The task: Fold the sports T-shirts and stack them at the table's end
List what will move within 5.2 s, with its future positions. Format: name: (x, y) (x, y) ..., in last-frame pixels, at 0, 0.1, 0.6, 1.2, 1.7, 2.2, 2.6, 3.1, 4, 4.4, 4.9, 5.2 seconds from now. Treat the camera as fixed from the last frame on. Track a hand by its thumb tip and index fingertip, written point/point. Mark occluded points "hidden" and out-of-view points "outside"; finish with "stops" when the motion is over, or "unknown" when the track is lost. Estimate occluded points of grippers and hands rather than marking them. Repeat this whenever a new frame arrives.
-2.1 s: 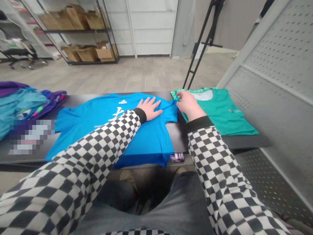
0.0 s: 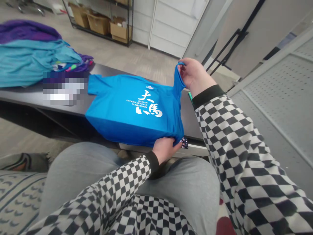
blue marathon T-shirt: (139, 111) (138, 111) (134, 117) (134, 112) (134, 114) (133, 112) (133, 113) (133, 113) (130, 111) (131, 111) (134, 113) (135, 113)
left hand: (180, 143)/(173, 147) (177, 145)/(174, 150) (168, 154)/(166, 157) (168, 146)/(165, 150) (156, 156)/(154, 161) (157, 146)/(158, 144) (155, 139)/(153, 147) (151, 140)/(147, 150) (138, 129)/(140, 132) (145, 133)/(143, 139) (135, 151)/(132, 152) (121, 103)/(119, 110)
right hand: (178, 57)/(177, 66) (174, 59)/(174, 62) (147, 75)/(149, 76) (161, 91)/(164, 90) (159, 82)/(161, 83) (152, 87)/(160, 91) (150, 85)/(155, 86) (152, 85)/(155, 88) (151, 92)/(151, 93) (150, 92)/(151, 89) (147, 95)/(149, 88) (159, 83)/(158, 79)

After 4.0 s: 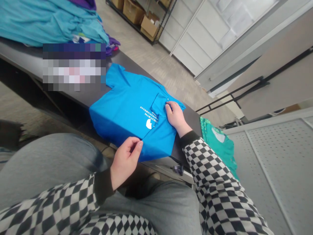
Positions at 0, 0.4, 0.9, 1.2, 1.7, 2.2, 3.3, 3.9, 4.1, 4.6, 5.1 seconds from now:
blue marathon T-shirt: (137, 116) (137, 116) (139, 118) (140, 118) (142, 116) (149, 120) (149, 123) (154, 123) (155, 127) (154, 129) (153, 122)
left hand: (141, 142)/(141, 146) (145, 147)/(140, 152) (126, 161)/(123, 161) (135, 110)/(129, 115) (123, 75)/(118, 71) (168, 84)/(169, 80) (153, 82)/(152, 82) (138, 104)/(138, 105) (108, 134)/(107, 132) (125, 143)/(114, 148) (124, 162)/(117, 162)
right hand: (166, 104)/(164, 103) (164, 103)/(165, 99) (159, 104)/(164, 97) (177, 98)/(176, 92) (189, 101)/(186, 98) (183, 104)/(181, 99) (180, 112)/(177, 114) (177, 107)/(178, 103) (158, 115)/(156, 105) (150, 121)/(151, 105) (162, 118)/(155, 110)

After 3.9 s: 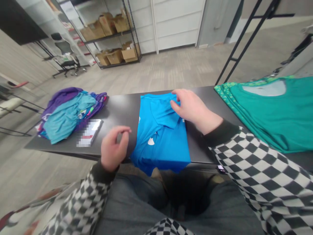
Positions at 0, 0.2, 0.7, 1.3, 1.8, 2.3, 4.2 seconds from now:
blue marathon T-shirt: (160, 133) (161, 136) (160, 139) (160, 131) (160, 132) (161, 133) (161, 136)
left hand: (126, 131)/(129, 130) (121, 168)/(123, 165) (134, 170)/(130, 178) (156, 183)/(152, 185) (146, 166)/(145, 164) (150, 169)/(148, 160) (123, 119)/(127, 114)
right hand: (170, 103)/(171, 98) (155, 125)/(150, 117) (154, 134)/(149, 119) (165, 123)/(154, 120) (168, 117)/(156, 117) (175, 135)/(171, 135) (204, 138)/(196, 127)

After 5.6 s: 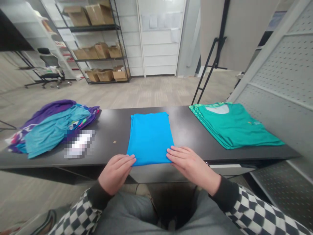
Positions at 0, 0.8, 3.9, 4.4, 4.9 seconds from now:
blue marathon T-shirt: (151, 138) (160, 165) (146, 131) (160, 163) (238, 179)
left hand: (130, 163)/(138, 160) (141, 118)/(140, 117) (133, 158)/(136, 154) unknown
right hand: (173, 163)/(163, 158) (176, 116)/(176, 118) unknown

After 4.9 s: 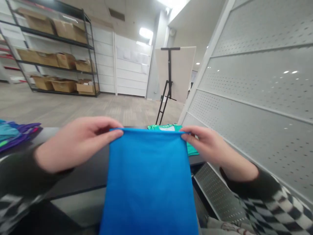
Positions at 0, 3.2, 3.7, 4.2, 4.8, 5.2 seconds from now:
blue marathon T-shirt: (149, 180) hidden hidden (174, 140) stops
purple T-shirt with pink print: hidden outside (18, 108) (104, 134) (107, 147) (105, 147)
pale teal T-shirt: (7, 131) (7, 131) (7, 131) (7, 131) (7, 131) outside
left hand: (129, 125)/(128, 126) outside unknown
right hand: (181, 134)/(177, 134) (123, 138)/(121, 133) (123, 138)/(121, 134) (116, 139)/(119, 129) (117, 136)/(121, 134) (117, 138)/(120, 135)

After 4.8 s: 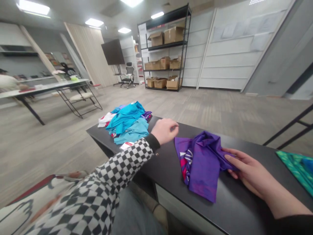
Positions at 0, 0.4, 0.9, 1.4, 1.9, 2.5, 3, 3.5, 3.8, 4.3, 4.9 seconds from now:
purple T-shirt with pink print: (203, 162) (200, 161) (201, 161) (201, 162) (205, 162) (209, 162) (212, 160) (201, 151) (204, 153) (210, 145) (210, 186)
pale teal T-shirt: (133, 133) (125, 133) (118, 131) (119, 132) (117, 133) (115, 135) stops
left hand: (176, 128)/(178, 128) (123, 124)/(125, 123) (114, 124)/(115, 122) (120, 135)/(124, 124) (139, 125)/(139, 122) (210, 142)/(206, 146) (208, 150)/(201, 150) (174, 117)/(173, 120) (201, 154)/(200, 146) (184, 130)/(189, 126) (203, 171)/(215, 177)

